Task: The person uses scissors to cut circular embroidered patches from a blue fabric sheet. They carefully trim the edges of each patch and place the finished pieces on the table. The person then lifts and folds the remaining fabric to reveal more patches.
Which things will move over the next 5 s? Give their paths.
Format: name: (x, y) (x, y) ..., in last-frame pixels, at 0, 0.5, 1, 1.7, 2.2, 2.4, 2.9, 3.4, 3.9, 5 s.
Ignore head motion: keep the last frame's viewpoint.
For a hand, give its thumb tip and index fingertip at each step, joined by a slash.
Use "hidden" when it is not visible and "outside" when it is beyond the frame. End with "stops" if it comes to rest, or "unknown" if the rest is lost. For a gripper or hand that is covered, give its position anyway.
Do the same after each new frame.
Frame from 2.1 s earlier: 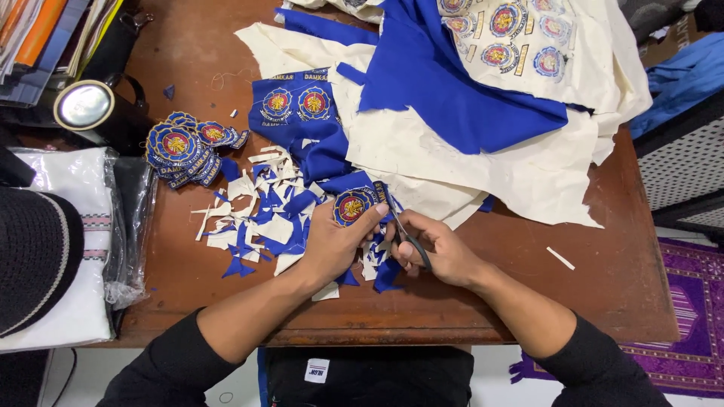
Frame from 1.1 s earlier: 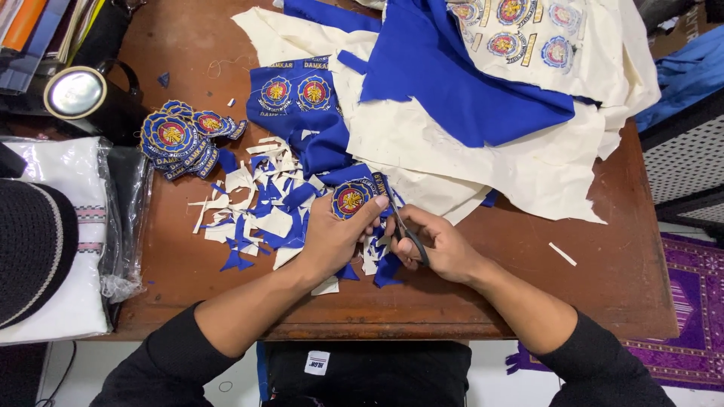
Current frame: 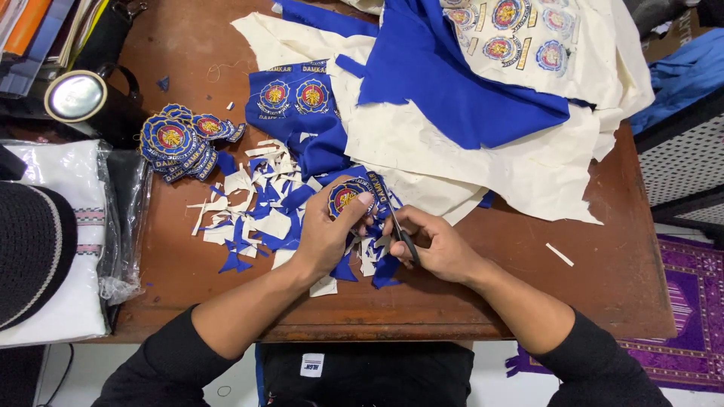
round embroidered DAMKAR patch: (353, 200) (350, 201) (355, 208) (357, 206) (355, 205) (355, 206) (357, 209) stops
left hand: (368, 192)/(370, 205) (377, 197)/(374, 205) (380, 201)/(377, 215) (385, 201)/(380, 215) (384, 200)/(379, 216) (378, 196)/(377, 215) (378, 200)/(381, 210) (379, 201)/(380, 212) (380, 200)/(380, 213) (371, 192)/(373, 195)

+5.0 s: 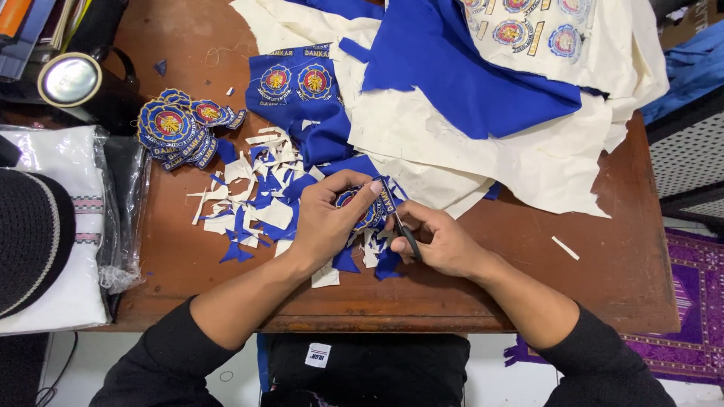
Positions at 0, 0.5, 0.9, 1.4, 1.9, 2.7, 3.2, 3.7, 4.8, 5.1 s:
black-handled scissors: (403, 225) (403, 225) (403, 224) (404, 225) (404, 225) (407, 226) (407, 225) (437, 186) (437, 191) (445, 186)
round embroidered DAMKAR patch: (360, 206) (364, 209) (364, 212) (367, 215) (367, 215) (369, 218) (369, 218) (374, 213) (402, 196) (407, 190)
left hand: (376, 183)/(378, 186) (378, 188)/(382, 192) (380, 189)/(383, 193) (381, 194)/(384, 199) (382, 195)/(384, 200) (385, 197)/(389, 200) (386, 196)/(390, 200) (390, 199)/(393, 203) (392, 199)/(383, 181) (377, 185)/(371, 177)
right hand: (390, 242)/(388, 229) (393, 241)/(389, 227) (393, 241)/(389, 227) (394, 241)/(391, 230) (393, 240)/(390, 226) (397, 241)/(391, 226) (395, 243)/(391, 222) (412, 205)/(420, 183) (406, 206)/(424, 181) (416, 196)/(435, 173)

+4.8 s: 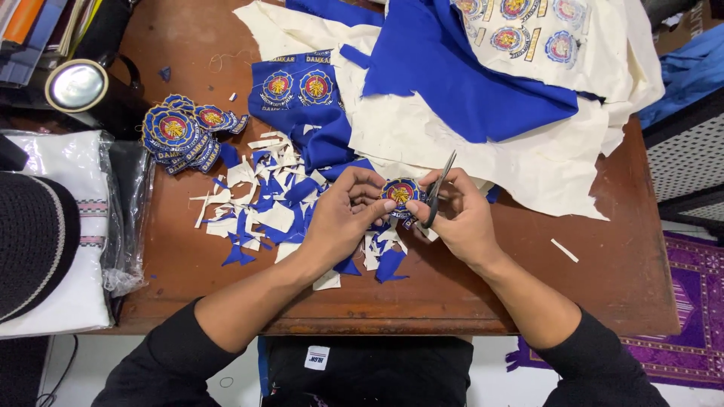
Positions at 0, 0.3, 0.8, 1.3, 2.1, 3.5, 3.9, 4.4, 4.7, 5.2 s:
black-handled scissors: (436, 193) (443, 188) (438, 191) (437, 190) (437, 191) (442, 185) (436, 193) (443, 185) stops
round embroidered DAMKAR patch: (400, 198) (406, 192) (403, 197) (395, 208) (402, 209) (401, 208) (399, 224) (392, 197) (402, 191) (392, 180)
left hand: (391, 202)/(382, 184) (376, 187)/(370, 180) (383, 189)/(371, 174) (379, 187)/(380, 186) (380, 184)/(380, 191) (392, 197)/(394, 194) (395, 209)/(399, 216) (379, 185)/(381, 187) (391, 196)/(388, 199) (379, 184)/(374, 190)
right hand: (404, 208)/(423, 184) (414, 198)/(433, 176) (405, 202)/(425, 179) (410, 206)/(424, 183) (411, 202)/(425, 183) (411, 207)/(423, 184) (406, 222)/(418, 192) (412, 204)/(427, 181) (418, 195)/(433, 177) (412, 204)/(425, 181)

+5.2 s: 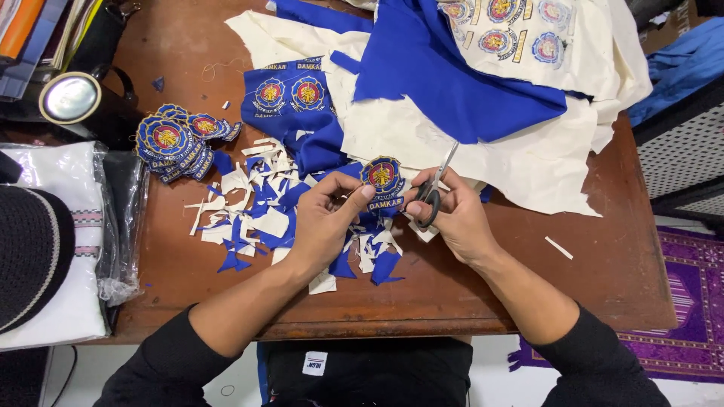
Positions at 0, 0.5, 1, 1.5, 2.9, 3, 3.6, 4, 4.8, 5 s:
black-handled scissors: (434, 184) (438, 181) (439, 183) (434, 186) (440, 182) (442, 180) (461, 170) (455, 162) stops
round embroidered DAMKAR patch: (384, 182) (382, 183) (384, 188) (391, 198) (395, 215) (398, 211) (332, 142) (189, 111) (176, 131) (176, 131)
left hand: (370, 187)/(365, 192) (391, 199)/(381, 202) (384, 202)/(382, 208) (398, 208)/(391, 217) (381, 203)/(382, 203) (377, 197)/(380, 202) (301, 140)/(303, 143) (146, 121)/(157, 130) (294, 144)/(299, 131) (288, 142)/(292, 139)
right hand: (404, 205)/(416, 182) (407, 197)/(423, 178) (407, 202)/(420, 181) (401, 201)/(413, 182) (409, 201)/(420, 180) (412, 195)/(426, 177) (426, 180)/(448, 159) (426, 169)/(444, 157) stops

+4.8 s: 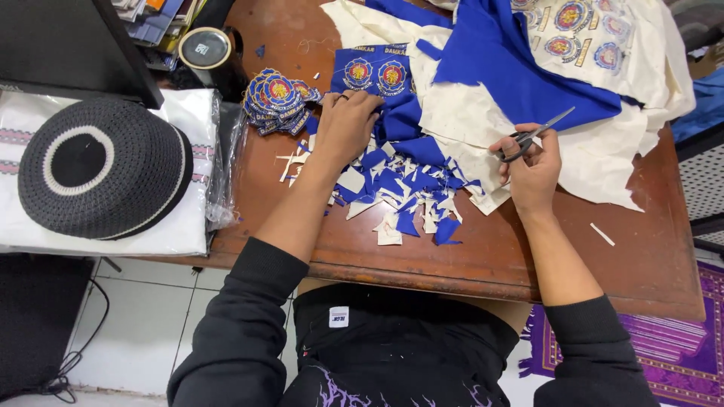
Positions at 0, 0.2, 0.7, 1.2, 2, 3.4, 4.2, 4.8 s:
black-handled scissors: (528, 137) (526, 138) (519, 152) (502, 157) (650, 122) outside (709, 120) (642, 210)
blue embroidered fabric sheet with cream backing: (409, 109) (408, 108) (422, 116) (425, 112) (479, 96) (577, 99) (530, 146) (528, 135)
pile of blue and white fabric scraps: (379, 184) (379, 184) (379, 184) (379, 184) (379, 184) (379, 184) (379, 184) (369, 198)
left hand: (375, 114)/(381, 103) (372, 111)/(377, 109) (404, 140)/(406, 134) (405, 146)/(410, 146) (374, 87)/(362, 73) (456, 82)/(441, 64) (425, 105)/(426, 96) (456, 285)/(490, 255)
right hand: (506, 135)/(518, 129) (501, 139)/(518, 133) (487, 150)/(516, 134) (491, 155)/(502, 135) (640, 110)/(665, 106) outside (688, 130)/(717, 108) (596, 202)/(616, 191)

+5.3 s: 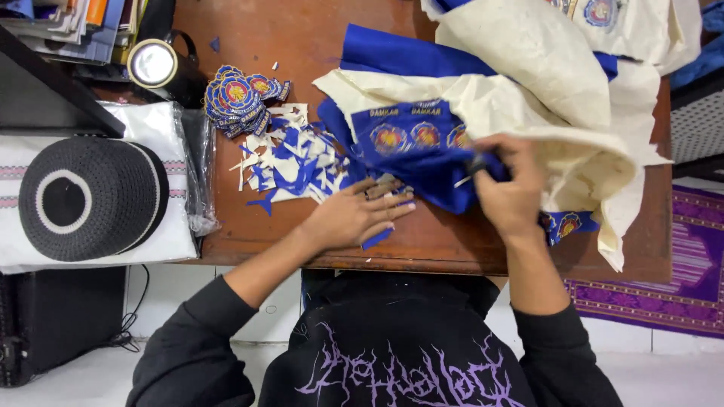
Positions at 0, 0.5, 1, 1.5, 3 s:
black-handled scissors: (477, 166) (546, 159) (465, 166) (468, 165) (636, 115)
round embroidered DAMKAR patch: (234, 95) (234, 95) (266, 76) (304, 3) (305, 23)
blue embroidered fabric sheet with cream backing: (450, 140) (456, 136) (437, 148) (438, 145) (497, 123)
stack of cut embroidered patches: (241, 102) (241, 102) (267, 80) (309, 10) (307, 30)
pile of blue and white fabric scraps: (305, 167) (295, 147) (308, 143) (308, 143) (278, 133)
left hand: (394, 225)/(415, 205) (386, 242)/(388, 216) (290, 106)/(277, 78) (301, 13)/(312, 0) (355, 159)/(357, 152)
right hand: (478, 164)/(485, 140) (525, 148)/(551, 138) (466, 173)/(471, 152) (468, 165)/(479, 151) (610, 106)/(646, 99)

